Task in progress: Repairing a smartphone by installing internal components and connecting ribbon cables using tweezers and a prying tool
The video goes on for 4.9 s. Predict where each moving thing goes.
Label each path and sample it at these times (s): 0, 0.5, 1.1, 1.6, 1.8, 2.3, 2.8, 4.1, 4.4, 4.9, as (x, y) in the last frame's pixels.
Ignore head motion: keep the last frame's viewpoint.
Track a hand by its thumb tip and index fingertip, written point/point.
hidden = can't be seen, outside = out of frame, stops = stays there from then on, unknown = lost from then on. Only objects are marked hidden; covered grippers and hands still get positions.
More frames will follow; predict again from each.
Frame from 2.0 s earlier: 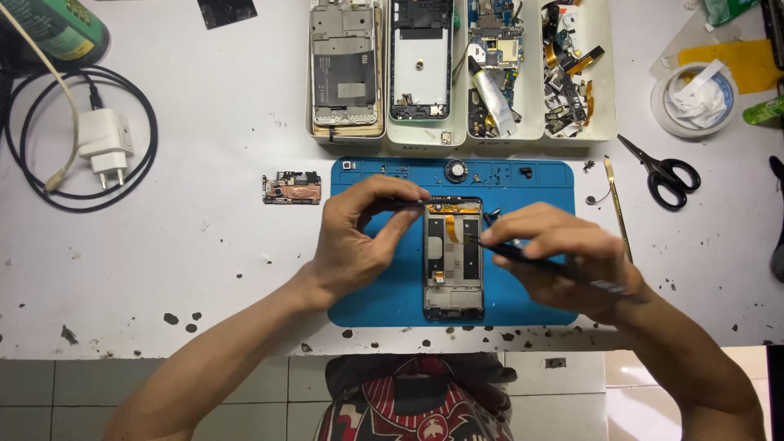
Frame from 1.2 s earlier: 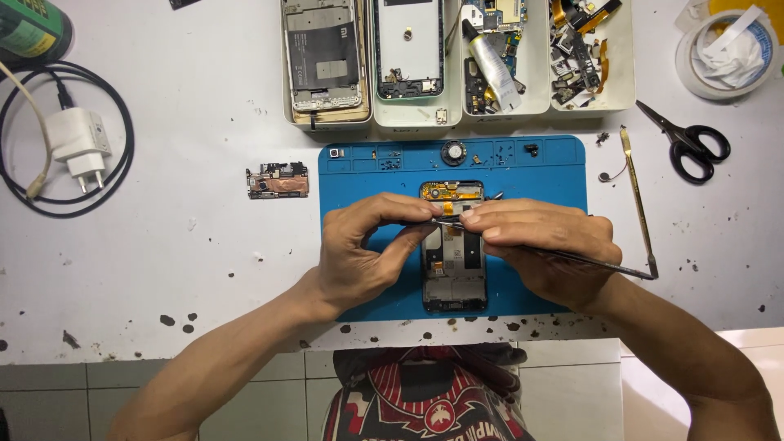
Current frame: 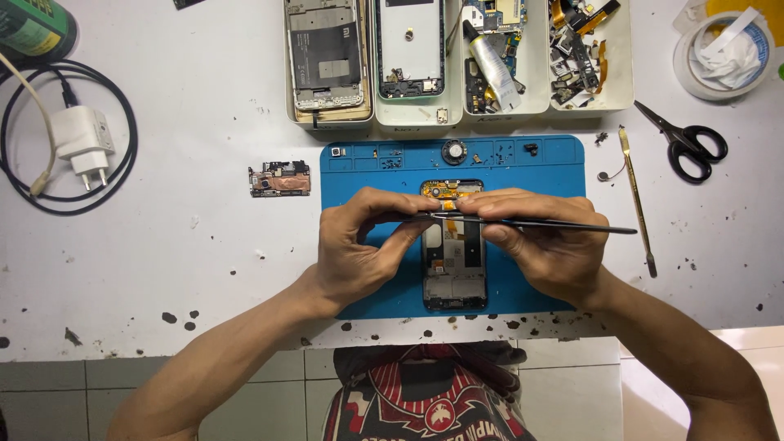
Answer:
black tweezers: (537, 223) (538, 222) (540, 224) (537, 209) (538, 208) (539, 211) (536, 228) (535, 239) (539, 224) (533, 261)
left hand: (429, 226)/(417, 207) (426, 229)/(418, 220) (430, 229)/(424, 231) (430, 229)/(427, 234) (430, 232)/(427, 234) (431, 230)/(424, 231) (431, 227)/(422, 221) stops
right hand: (485, 238)/(482, 213) (487, 235)/(483, 219) (489, 235)/(482, 224) (489, 222)/(486, 218) (490, 221)/(485, 217) (490, 225)/(485, 218) (481, 230)/(476, 224) (482, 232)/(474, 228) (482, 229)/(475, 224) (475, 242)/(469, 241)

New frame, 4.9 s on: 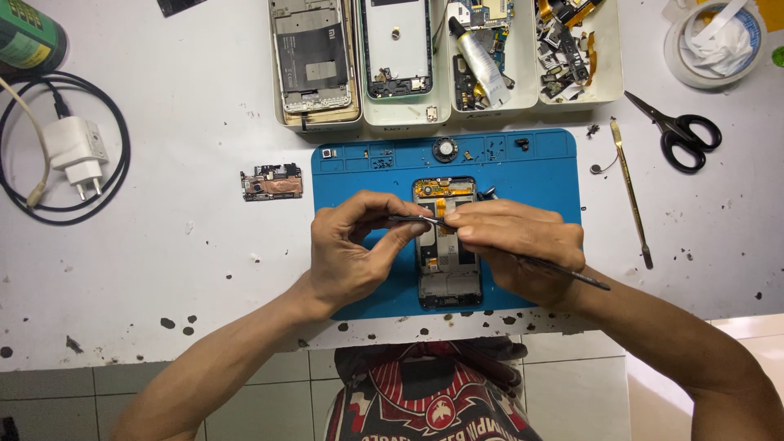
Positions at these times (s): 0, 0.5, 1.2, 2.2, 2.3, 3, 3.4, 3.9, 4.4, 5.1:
black tweezers: (521, 256) (532, 220) (535, 242) (535, 257) (534, 264) (533, 266) (533, 264) (522, 238) (539, 234) (535, 243)
small black plastic phone speaker module: (423, 219) (427, 228) (432, 226) (434, 232) (433, 232) (434, 234) (434, 228) (432, 217) (438, 211) (439, 201)
left hand: (423, 224)/(411, 215) (426, 231)/(418, 223) (421, 228)/(413, 222) (424, 232)/(416, 236) (421, 232)/(414, 238) (420, 231)/(416, 237) (427, 230)/(420, 228) (425, 227)/(419, 218) (435, 210)/(436, 204) (432, 204)/(427, 198)
right hand: (463, 239)/(457, 238) (477, 227)/(467, 227) (472, 243)/(470, 239) (472, 252)/(467, 254) (470, 255)/(465, 261) (477, 257)/(466, 260) (475, 249)/(462, 252) (468, 240)/(455, 230) (477, 220)/(469, 221) (474, 217)/(465, 217)

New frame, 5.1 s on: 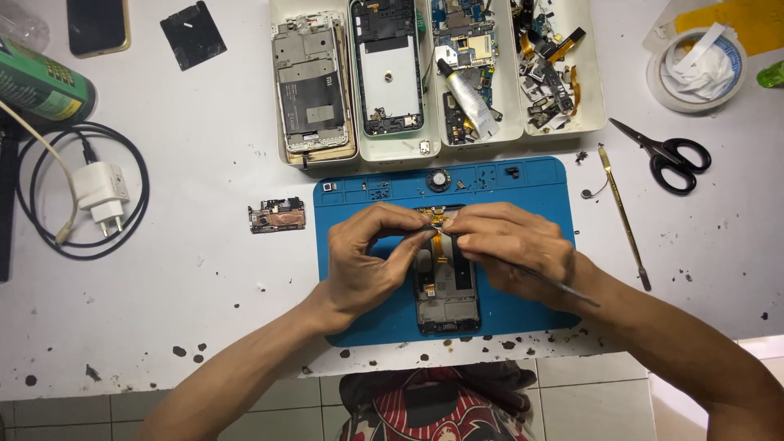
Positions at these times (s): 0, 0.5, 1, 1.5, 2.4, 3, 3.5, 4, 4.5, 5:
black tweezers: (521, 268) (505, 255) (516, 255) (518, 237) (512, 275) (505, 293) (513, 259) (519, 219) (519, 249) (514, 284)
left hand: (426, 231)/(420, 226) (423, 219)/(423, 210) (430, 225)/(431, 218) (429, 227)/(428, 219) (428, 238)/(429, 236) (428, 234)/(427, 230) (428, 232)/(431, 223) (432, 229)/(438, 219) (431, 236)/(436, 228) (433, 242)/(435, 236)
right hand: (462, 245)/(455, 244) (455, 240)/(444, 234) (463, 242)/(453, 235) (467, 230)/(457, 226) (459, 257)/(450, 249) (458, 259)/(448, 252) (466, 244)/(455, 238) (474, 217)/(468, 213) (468, 242)/(463, 237) (464, 257)/(454, 254)

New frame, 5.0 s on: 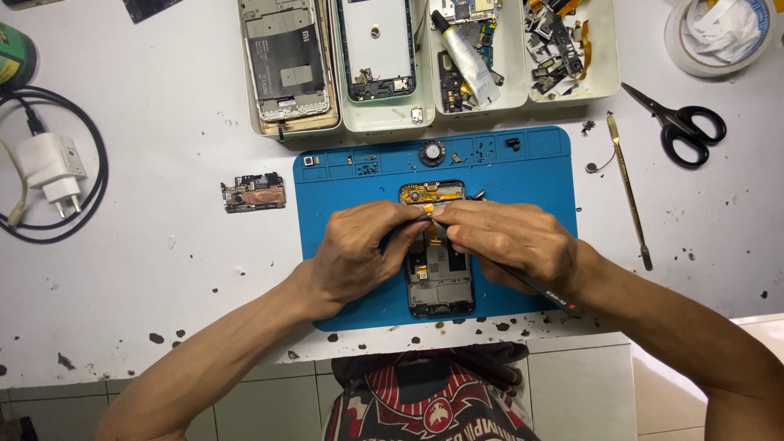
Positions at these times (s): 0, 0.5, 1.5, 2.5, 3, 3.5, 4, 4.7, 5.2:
black tweezers: (512, 271) (512, 268) (515, 271) (535, 268) (531, 271) (528, 276) (529, 276) (522, 281) (510, 283)
small black plastic phone speaker module: (424, 218) (427, 219) (434, 226) (438, 233) (438, 234) (439, 233) (438, 235) (438, 233) (435, 226)
left hand: (424, 223)/(426, 215) (424, 221)/(428, 213) (417, 225)/(432, 225) (422, 234)/(431, 236) (423, 234)/(431, 235) (426, 236)/(434, 235) (425, 237)/(433, 235) (426, 234)/(435, 229) (426, 227)/(429, 225)
right hand: (458, 240)/(447, 237) (463, 241)/(451, 233) (460, 249)/(441, 238) (457, 254)/(458, 255) (455, 253)/(454, 257) (455, 249)/(451, 259) (458, 252)/(455, 259) (458, 247)/(453, 254) (452, 236)/(449, 244)

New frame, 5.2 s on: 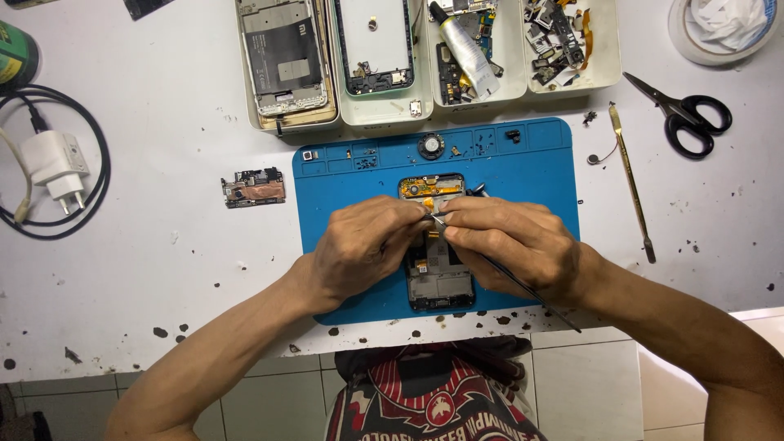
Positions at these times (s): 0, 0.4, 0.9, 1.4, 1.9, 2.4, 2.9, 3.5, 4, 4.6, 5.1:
black tweezers: (508, 274) (512, 269) (505, 280) (564, 239) (744, 64) (642, 100) (400, 225) (341, 249) (370, 286) stops
small black plastic phone speaker module: (434, 219) (434, 218) (433, 216) (437, 214) (417, 185) (409, 181) (355, 162) (370, 169) (382, 184) (416, 194) (417, 203)
gold metal prying tool: (632, 181) (632, 181) (632, 181) (632, 181) (632, 181) (632, 181) (632, 181) (632, 181) (632, 181) (627, 189) (730, 177)
left hand: (424, 220)/(427, 218) (424, 220)/(426, 221) (426, 219)/(428, 216) (428, 218)/(430, 216) (402, 198)/(396, 188) (397, 193)/(389, 186) (348, 173)/(331, 176) (354, 181)/(350, 186) (370, 192)/(362, 188) (398, 204)/(395, 197) (404, 212)/(403, 202)
right hand: (450, 228)/(447, 236) (453, 230)/(451, 235) (451, 228)/(441, 233) (460, 219)/(465, 217) (638, 77)/(660, 89) (572, 180)/(587, 141) (417, 263)/(391, 189) (395, 277)/(363, 238) (481, 330)/(473, 291) (622, 211)/(636, 213) (724, 181)/(709, 176)

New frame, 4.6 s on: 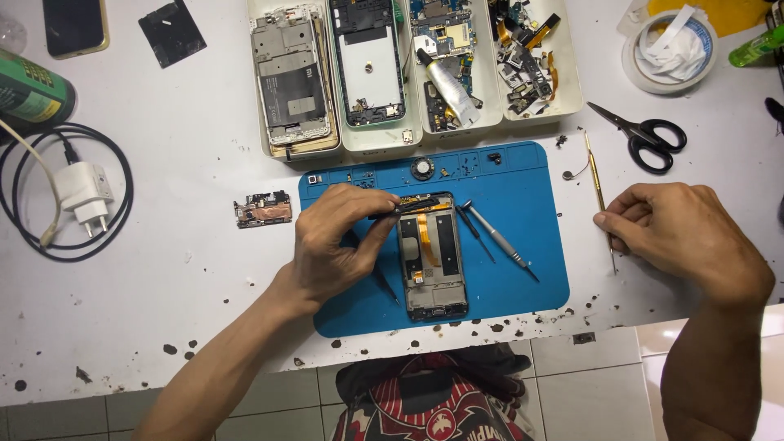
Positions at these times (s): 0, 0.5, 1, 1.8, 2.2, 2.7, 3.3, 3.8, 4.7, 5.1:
small black plastic phone speaker module: (410, 206) (411, 214) (408, 218) (406, 229) stops
gold metal prying tool: (600, 201) (672, 180) (542, 175) (535, 246) (536, 256) (539, 247) (532, 225) (525, 259) (525, 239) (521, 249)
left hand: (395, 216)/(392, 209) (400, 223)/(399, 213) (398, 226)/(398, 219) (397, 234)/(397, 229) (399, 237)/(399, 232) (399, 231)/(397, 222) stops
right hand: (598, 221)/(613, 223) (671, 184)/(659, 181) (473, 208)/(482, 195) (465, 258)/(476, 256) (473, 254)/(484, 260) (480, 260)/(480, 258) (476, 238)/(477, 233) (461, 252)/(473, 257) (450, 242)/(462, 238) (449, 243)/(467, 242)

